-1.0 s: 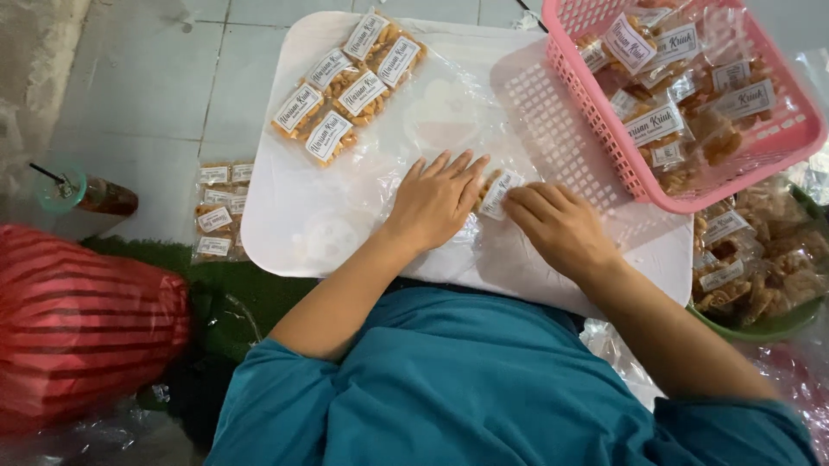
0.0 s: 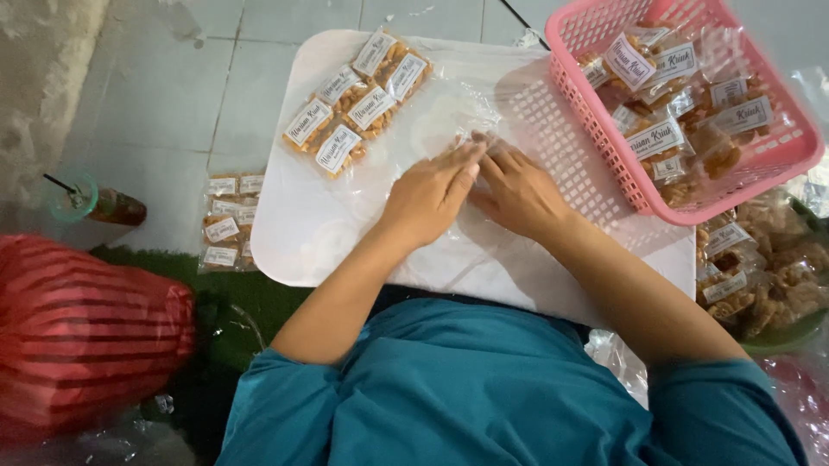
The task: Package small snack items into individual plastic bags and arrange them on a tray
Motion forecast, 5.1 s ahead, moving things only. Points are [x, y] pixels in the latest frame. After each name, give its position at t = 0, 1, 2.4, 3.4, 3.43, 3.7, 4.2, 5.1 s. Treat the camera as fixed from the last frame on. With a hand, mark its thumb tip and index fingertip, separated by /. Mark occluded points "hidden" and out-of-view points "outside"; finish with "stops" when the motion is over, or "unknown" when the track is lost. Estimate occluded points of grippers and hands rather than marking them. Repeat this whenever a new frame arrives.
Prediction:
small labeled snack packet: [477, 145] [536, 213] [517, 228] [517, 224] [517, 224] [518, 228] [549, 225] [552, 222]
left hand: [474, 170]/[483, 147] [524, 232]/[520, 188] [512, 209]/[508, 196] [516, 220]/[511, 185] [516, 220]/[511, 185] [516, 220]/[511, 190] [502, 232]/[490, 165] [475, 203]/[489, 177]
right hand: [471, 192]/[472, 151] [562, 216]/[579, 187] [538, 228]/[556, 173] [538, 223]/[523, 233] [538, 223]/[523, 235] [541, 240]/[528, 240] [571, 236]/[562, 232] [572, 227]/[568, 233]

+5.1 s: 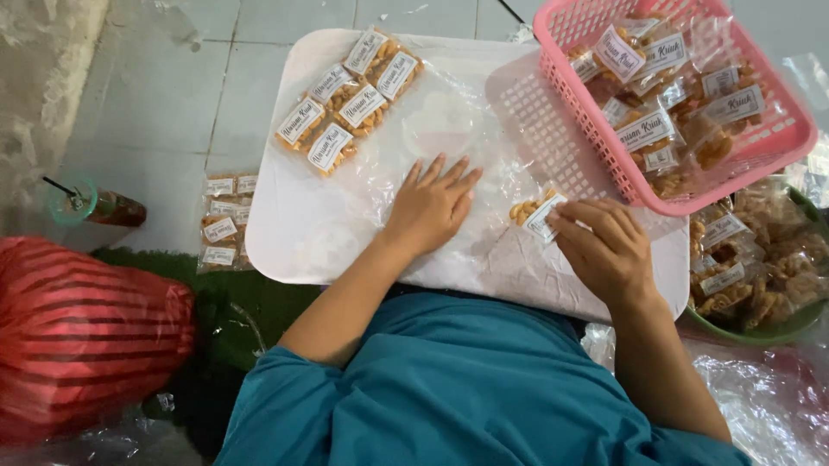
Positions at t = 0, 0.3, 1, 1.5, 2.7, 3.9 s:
small labeled snack packet: [539, 215] [515, 196] [488, 172] [447, 145] [504, 202] [480, 177]
left hand: [466, 198]/[480, 172] [463, 189]/[480, 164] [462, 186]/[479, 160] [467, 190]/[481, 160] [488, 203]/[494, 160] [475, 170]/[478, 143]
right hand: [558, 219]/[554, 225] [524, 199]/[524, 209] [502, 190]/[495, 178] [467, 203]/[468, 184] [530, 203]/[511, 187] [491, 200]/[483, 184]

